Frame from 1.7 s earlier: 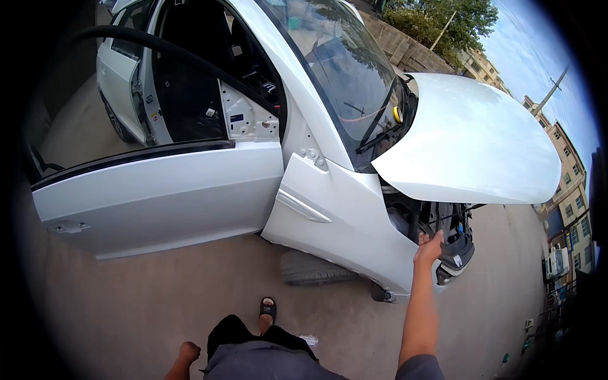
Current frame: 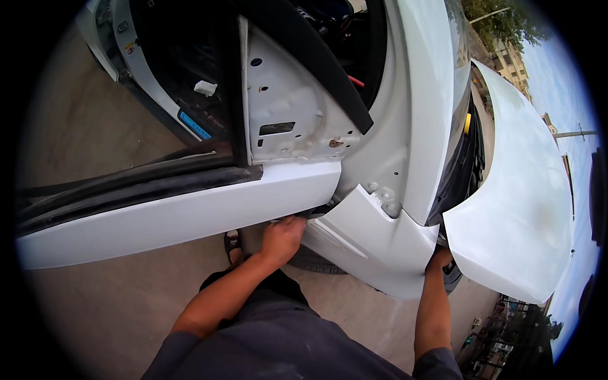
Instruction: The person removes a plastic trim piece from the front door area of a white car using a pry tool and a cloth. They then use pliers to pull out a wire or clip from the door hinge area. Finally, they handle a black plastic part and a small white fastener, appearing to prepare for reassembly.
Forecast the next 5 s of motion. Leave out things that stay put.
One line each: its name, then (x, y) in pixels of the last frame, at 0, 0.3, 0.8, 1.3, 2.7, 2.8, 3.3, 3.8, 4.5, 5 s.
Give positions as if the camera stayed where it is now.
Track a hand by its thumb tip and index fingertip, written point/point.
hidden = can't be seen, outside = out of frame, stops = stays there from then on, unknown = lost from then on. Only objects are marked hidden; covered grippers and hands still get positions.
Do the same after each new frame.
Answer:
paint-covered yellow masking tape: (337, 238) (339, 240) (341, 242) (338, 240) (335, 237) (336, 237) (322, 237) (326, 262) (324, 267) (315, 285)
left hand: (301, 227)/(301, 227) (306, 229)/(302, 230) (310, 228)/(306, 229) (305, 229)/(299, 228) (312, 223)/(302, 230) (311, 225)/(302, 231) (305, 244)/(306, 238) (303, 278)/(309, 273) (288, 284)/(298, 279) (287, 291)/(297, 286)
right hand: (442, 241)/(452, 235) (448, 241)/(453, 239) (452, 247)/(457, 246) (447, 243)/(454, 240) (436, 237)/(445, 234) (437, 237)/(444, 234) (436, 235)/(442, 234) (428, 236)/(442, 233) (437, 234)/(444, 234) (434, 235)/(443, 234)

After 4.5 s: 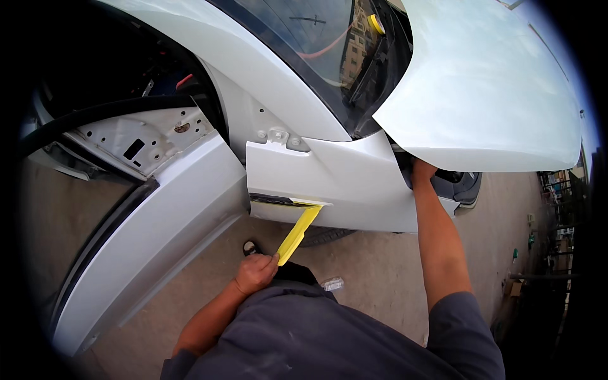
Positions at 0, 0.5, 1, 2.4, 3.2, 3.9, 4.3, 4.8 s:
paint-covered yellow masking tape: (297, 235) (292, 255) (250, 280) (281, 228) (281, 222) (268, 224) (265, 221) (263, 227)
small thin metal blade: hidden hidden (240, 264) hidden hidden (254, 208) (254, 208) (249, 213)
left hand: (276, 265)/(279, 256) (273, 272)/(276, 264) (251, 264)/(248, 270) (267, 204)/(267, 205) (264, 206)/(262, 204) (257, 205)/(254, 196) (257, 204)/(256, 199) (257, 208)/(253, 203)
right hand: (419, 146)/(427, 142) (417, 148)/(427, 143) (418, 149)/(428, 144) (430, 144)/(435, 139) (430, 147)/(436, 139) (428, 146)/(437, 141) (429, 144)/(436, 146) (432, 142)/(439, 138)

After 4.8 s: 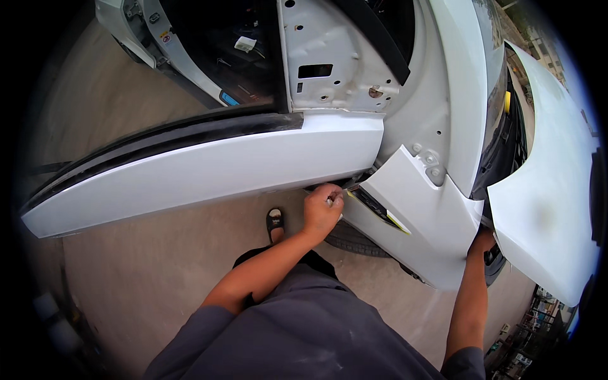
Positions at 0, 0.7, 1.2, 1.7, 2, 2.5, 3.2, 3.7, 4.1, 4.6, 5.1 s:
paint-covered yellow masking tape: (339, 218) hidden hidden (334, 244) (333, 258) (342, 282) (354, 260) (359, 247) (367, 242) (376, 240) (375, 246)
left hand: (344, 198)/(343, 191) (343, 205)/(345, 201) (343, 199)/(345, 196) (347, 222)/(345, 221) (349, 242)/(348, 240) (366, 280)/(345, 277) (365, 242)/(370, 237) (377, 222)/(372, 220) (380, 213)/(375, 210) (380, 213)/(377, 212) (381, 222)/(379, 221)
right hand: (492, 224)/(498, 224) (490, 225)/(494, 224) (480, 226)/(491, 224) (479, 221)/(489, 221) stops

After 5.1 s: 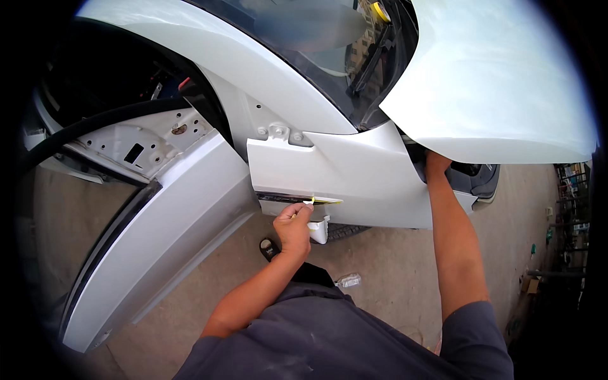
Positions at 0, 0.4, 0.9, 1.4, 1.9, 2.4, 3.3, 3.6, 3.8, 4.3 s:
metal pry tool: hidden hidden hidden hidden hidden hidden hidden hidden (449, 159) (398, 250)
paint-covered yellow masking tape: (318, 230) (331, 213) (338, 217) (335, 224) (306, 247) (276, 263) (206, 333) hidden hidden hidden
small thin metal blade: hidden (323, 233) (323, 237) (324, 242) (302, 249) hidden hidden hidden hidden (239, 320)
left hand: (309, 206)/(308, 206) (329, 230)/(328, 228) (337, 239)/(335, 237) (332, 241)/(332, 237) (301, 252)/(301, 249) (261, 267)/(256, 268) (223, 321)/(215, 322) (241, 322)/(237, 322) (238, 337)/(236, 333) (239, 316)/(239, 315)
right hand: (429, 138)/(439, 129) (430, 137)/(439, 128) (429, 137)/(439, 128) (428, 136)/(439, 130) (428, 142)/(440, 131) (429, 138)/(439, 131) (426, 135)/(431, 132) (438, 137)/(432, 136) (456, 153)/(450, 151) (378, 248)/(381, 251)

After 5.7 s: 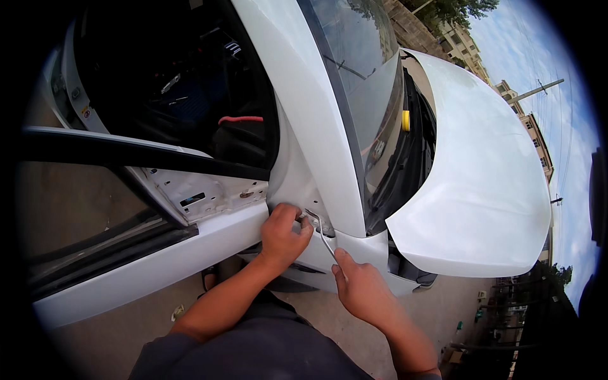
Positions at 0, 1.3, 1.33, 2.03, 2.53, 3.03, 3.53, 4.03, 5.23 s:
metal pry tool: (328, 245) (312, 223) (311, 222) (329, 231) (330, 235) (323, 232) (318, 225) (319, 229) (308, 259)
small thin metal blade: (300, 218) hidden hidden hidden hidden hidden hidden hidden (284, 228)
right hand: (336, 272)/(337, 255) (355, 241)/(354, 241) (355, 242)/(354, 243) (346, 254)/(344, 240) (339, 257)/(337, 245) (344, 260)/(347, 263) (353, 251)/(349, 250) (357, 266)/(349, 249) (302, 272)/(305, 267)

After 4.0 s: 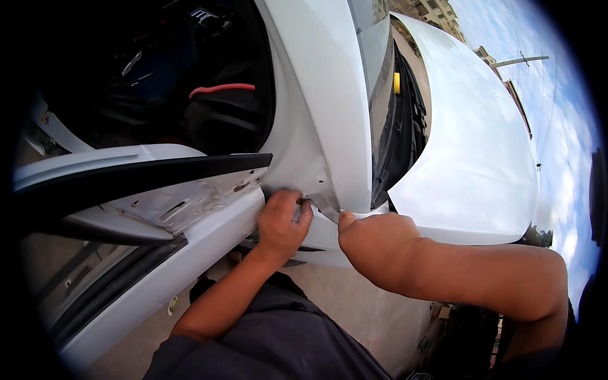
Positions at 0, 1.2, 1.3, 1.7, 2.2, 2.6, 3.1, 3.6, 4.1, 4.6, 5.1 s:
metal pry tool: (331, 213) (318, 245) (312, 247) (322, 232) (330, 228) (325, 231) (325, 222) (325, 217) (333, 222) (324, 206) (322, 205)
right hand: (377, 252)/(364, 233) (314, 262)/(314, 254) (309, 262)/(311, 254) (326, 257)/(334, 260) (344, 247)/(348, 244) (335, 253)/(339, 254) (344, 255)/(343, 254) (356, 256)/(354, 252) (350, 253)/(356, 253) (369, 246)/(375, 246) (377, 244)/(369, 237)

